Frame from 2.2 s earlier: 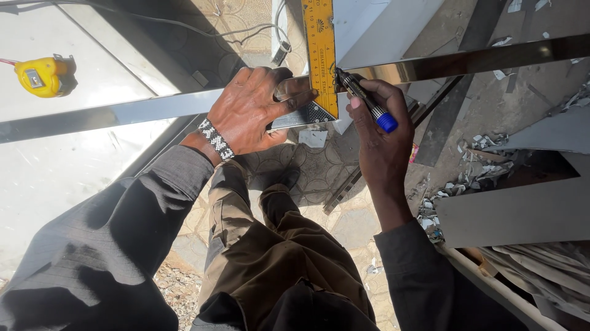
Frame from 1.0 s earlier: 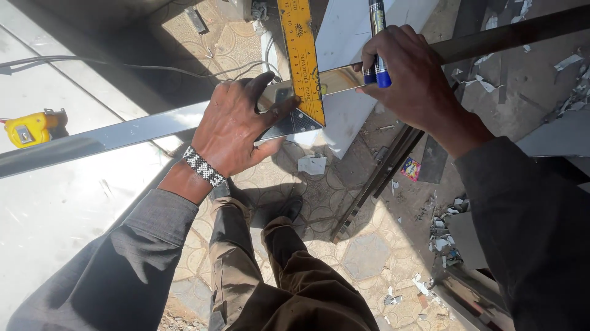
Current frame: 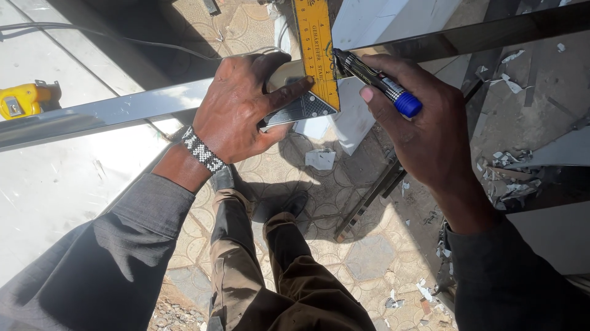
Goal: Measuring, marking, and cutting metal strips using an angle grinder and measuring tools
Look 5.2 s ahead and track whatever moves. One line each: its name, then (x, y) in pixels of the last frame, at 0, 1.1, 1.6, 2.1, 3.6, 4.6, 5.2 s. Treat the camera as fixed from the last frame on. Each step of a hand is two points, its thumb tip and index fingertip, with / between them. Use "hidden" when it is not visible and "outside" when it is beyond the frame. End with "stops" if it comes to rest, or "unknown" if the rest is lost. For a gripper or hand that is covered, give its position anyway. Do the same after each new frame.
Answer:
yellow try square: (317, 64) (320, 56) (310, 52) (308, 57) (294, 56) (295, 50) (155, 25)
black and blue marker: (378, 83) (430, 9) (444, 12) (371, 93) (421, 9) (359, 66) (380, 45)
long shiny square metal tube: (295, 74) (295, 63) (291, 65) (284, 68) (276, 58) (273, 52) (171, 72)
left hand: (289, 117)/(310, 79) (277, 109)/(308, 70) (287, 114)/(303, 71) (286, 115)/(302, 72) (279, 106)/(283, 68) (268, 100)/(285, 60) (119, 66)/(112, 47)
right hand: (367, 91)/(368, 62) (386, 56)/(424, 30) (422, 24)/outside (359, 103)/(352, 66) (389, 12)/(375, 14) (343, 76)/(337, 47) (372, 62)/(360, 36)

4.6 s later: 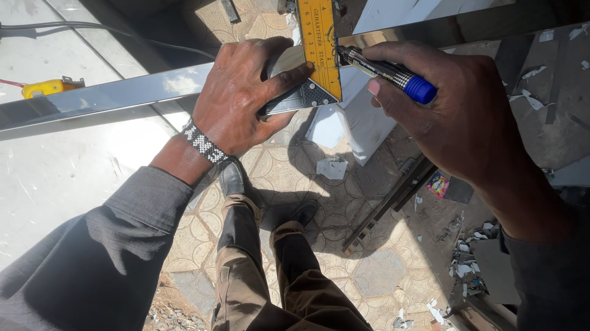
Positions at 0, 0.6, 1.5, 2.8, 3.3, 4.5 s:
yellow try square: (320, 57) (187, 28) outside stops
black and blue marker: (387, 74) (414, 54) outside outside outside outside
long shiny square metal tube: (295, 60) (197, 75) (37, 126) stops
left hand: (289, 106)/(309, 66) (150, 66)/(144, 48) (77, 87)/(73, 82) outside outside outside
right hand: (372, 83)/(365, 54) (403, 69)/(391, 43) outside outside outside outside/(1, 124)

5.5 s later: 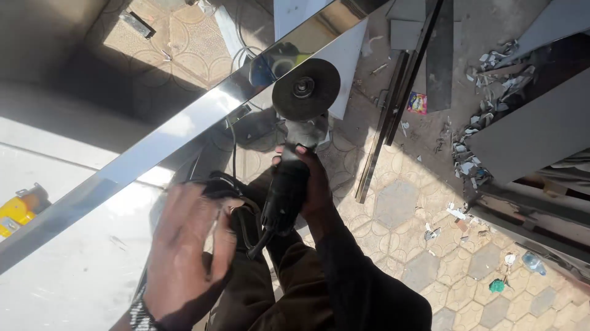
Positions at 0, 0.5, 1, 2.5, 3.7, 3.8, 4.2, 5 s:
long shiny square metal tube: (207, 112) (207, 112) (200, 120) (207, 127) (146, 162) (156, 157) (171, 147) (167, 156)
angle grinder: (297, 152) (435, 169) (416, 203) (367, 222) (340, 211) (332, 214) (337, 215) (339, 221)
left hand: (217, 214)/(212, 199) (385, 261)/(386, 218) (207, 157)/(162, 104) (175, 143)/(183, 132) (174, 143)/(186, 122) (176, 142)/(185, 116) (173, 142)/(186, 126) (164, 145)/(180, 140)
right hand: (300, 149)/(281, 149) (417, 153)/(405, 145) (414, 185)/(404, 139) (374, 202)/(380, 121) (358, 192)/(362, 122) (356, 196)/(363, 124) (351, 199)/(367, 120) (361, 202)/(369, 125)

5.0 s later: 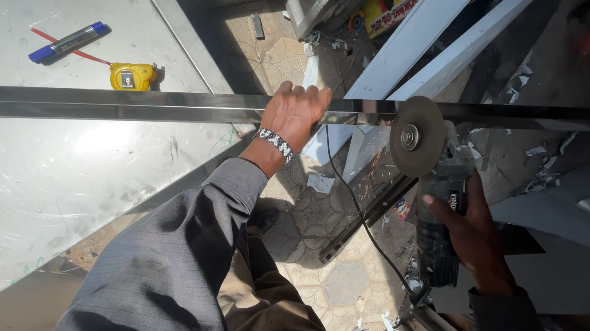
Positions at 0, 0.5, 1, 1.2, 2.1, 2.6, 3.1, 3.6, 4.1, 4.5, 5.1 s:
long shiny square metal tube: (295, 110) (310, 120) (305, 122) (298, 121) (291, 121) (290, 120) (288, 121) (314, 113) (309, 115) (301, 116) (285, 114)
angle grinder: (439, 188) (437, 209) (430, 206) (422, 207) (430, 195) (427, 193) (429, 191) (456, 201) (432, 198) (432, 195) (426, 191)
left hand: (303, 102)/(316, 106) (303, 119)/(314, 117) (303, 117)/(315, 119) (314, 113)/(318, 116) (310, 114)/(320, 108) (314, 113)/(316, 115) (308, 113)/(316, 118) (308, 121)/(324, 99) (301, 111)/(315, 108) (303, 112)/(318, 107) (309, 108)/(318, 108)
right hand: (433, 198)/(453, 161) (427, 219)/(455, 175) (419, 215)/(444, 173) (412, 216)/(437, 176) (420, 202)/(446, 161) (416, 199)/(453, 156) (423, 199)/(446, 162) (448, 211)/(474, 167) (422, 207)/(445, 167) (421, 203)/(447, 161) (415, 200)/(439, 162)

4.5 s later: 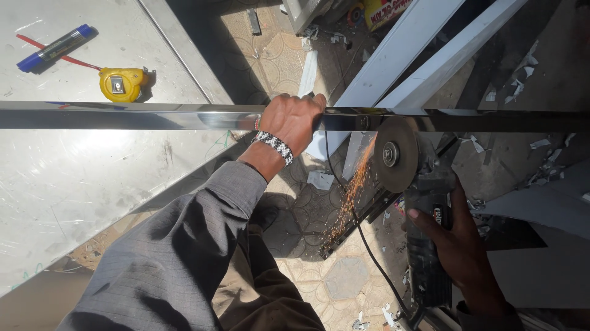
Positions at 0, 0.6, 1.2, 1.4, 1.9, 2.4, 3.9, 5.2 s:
long shiny square metal tube: (295, 119) (277, 116) (276, 118) (274, 116) (273, 120) (285, 120) (241, 122) (229, 123)
angle grinder: (427, 200) (420, 197) (424, 179) (419, 187) (424, 184) (425, 216) (412, 205) (418, 191)
left hand: (296, 114)/(312, 109) (303, 110)/(312, 110) (305, 108)/(311, 109) (308, 107)/(313, 107) (301, 113)/(311, 113) (308, 112)/(313, 109) (305, 115)/(311, 123) (307, 115)/(311, 124)
right hand: (415, 209)/(442, 166) (409, 207)/(435, 167) (413, 189)/(444, 143) (409, 198)/(438, 156) (411, 195)/(445, 150) (417, 225)/(439, 185) (402, 212)/(427, 170) (404, 200)/(428, 156)

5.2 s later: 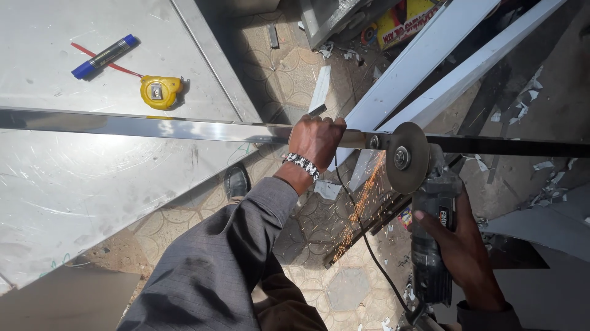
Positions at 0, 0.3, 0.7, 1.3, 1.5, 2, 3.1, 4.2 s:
black and blue marker: (104, 57) (104, 57) (104, 57) (104, 57) (104, 57) (104, 57) (89, 51) (93, 51)
long shiny square metal tube: (258, 133) (252, 132) (220, 131) stops
angle grinder: (433, 204) (427, 204) (452, 190) (477, 161) (473, 155) (489, 58) outside (122, 4)
left hand: (328, 129)/(331, 137) (332, 123)/(334, 134) (370, 181)/(372, 153) (405, 234)/(444, 212) (401, 223)/(446, 210) (450, 138)/(441, 107) (107, 80)/(93, 58) (114, 62)/(116, 52)
right hand: (421, 211)/(443, 173) (415, 208)/(449, 175) (447, 198)/(455, 182) (473, 159)/(474, 147) (475, 154)/(473, 140) (498, 54)/(537, 19) (136, 22)/outside (164, 100)/(155, 79)

